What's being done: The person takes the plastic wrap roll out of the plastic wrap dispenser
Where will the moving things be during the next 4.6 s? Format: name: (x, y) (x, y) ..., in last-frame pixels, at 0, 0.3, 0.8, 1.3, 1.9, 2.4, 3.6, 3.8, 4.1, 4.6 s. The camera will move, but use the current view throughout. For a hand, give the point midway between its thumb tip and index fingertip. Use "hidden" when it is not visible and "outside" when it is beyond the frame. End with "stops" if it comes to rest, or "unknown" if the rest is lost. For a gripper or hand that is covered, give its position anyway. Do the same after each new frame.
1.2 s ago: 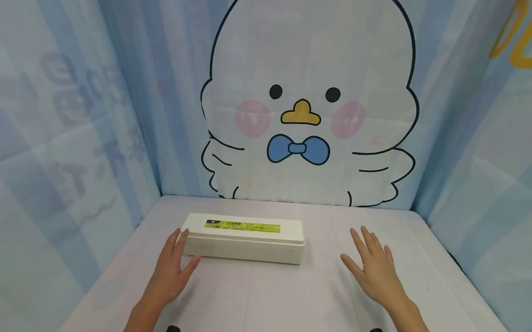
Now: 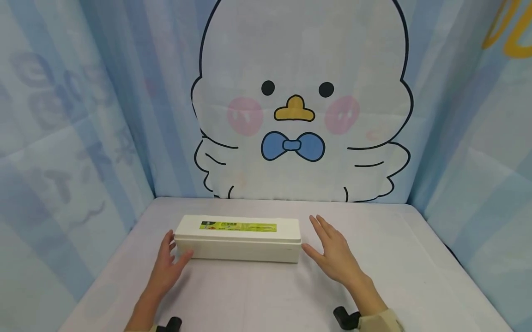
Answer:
right hand: (307, 230) (299, 228) (289, 228) (278, 228) (271, 230) (268, 232) (266, 231) (266, 231) (266, 231) (268, 226)

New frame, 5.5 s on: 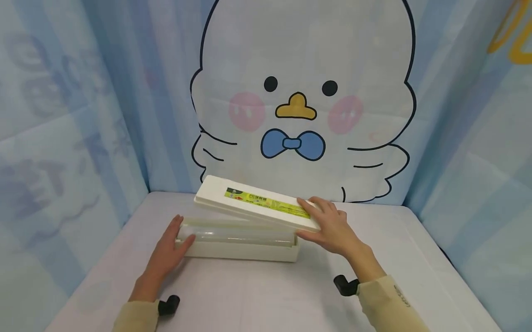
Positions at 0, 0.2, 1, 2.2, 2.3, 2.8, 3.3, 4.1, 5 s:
white dispenser lid with green label: (266, 204) (274, 206) (289, 209) (304, 211) (308, 212) (324, 217) (338, 224) (353, 231) (368, 236)
right hand: (298, 215) (306, 217) (319, 220) (331, 222) (334, 224) (348, 231) (362, 239) (376, 246) (388, 253)

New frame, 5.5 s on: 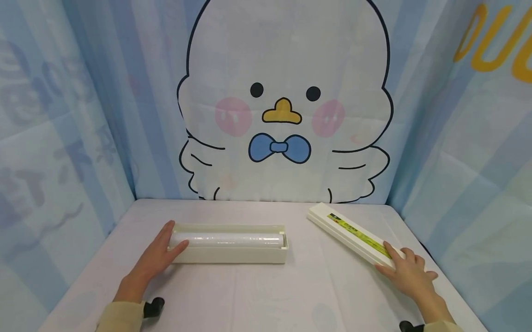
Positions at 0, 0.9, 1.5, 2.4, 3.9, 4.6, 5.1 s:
right hand: (379, 251) (377, 259) (376, 264) (367, 252) (331, 232) (311, 228) (301, 228)

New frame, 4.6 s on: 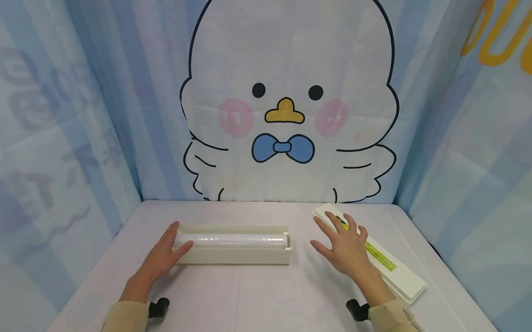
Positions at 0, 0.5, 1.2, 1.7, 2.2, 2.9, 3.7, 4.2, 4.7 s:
right hand: (315, 228) (305, 229) (283, 234) (274, 235) (271, 236) (271, 240) (271, 240) (270, 240) (270, 235)

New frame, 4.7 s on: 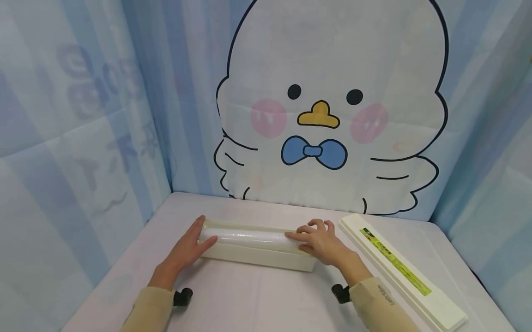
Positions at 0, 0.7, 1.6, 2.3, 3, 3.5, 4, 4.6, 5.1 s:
plastic wrap roll: (256, 239) (256, 237) (255, 236) (256, 237) (256, 238) (256, 238) (258, 239) (260, 233) (273, 229)
right hand: (294, 240) (293, 239) (287, 240) (284, 243) (283, 243) (284, 242) (287, 243) (291, 238) (304, 236)

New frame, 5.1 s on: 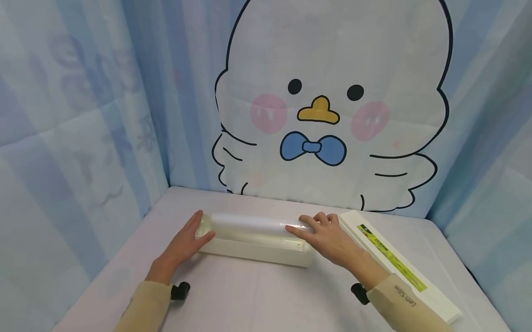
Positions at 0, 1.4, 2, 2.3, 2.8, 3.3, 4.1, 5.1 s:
plastic wrap roll: (271, 226) (302, 217) (321, 220) (325, 222) (328, 227) (334, 233) (336, 246) hidden
right hand: (302, 232) (330, 236) (344, 241) (346, 246) (347, 251) (351, 254) (353, 264) unknown

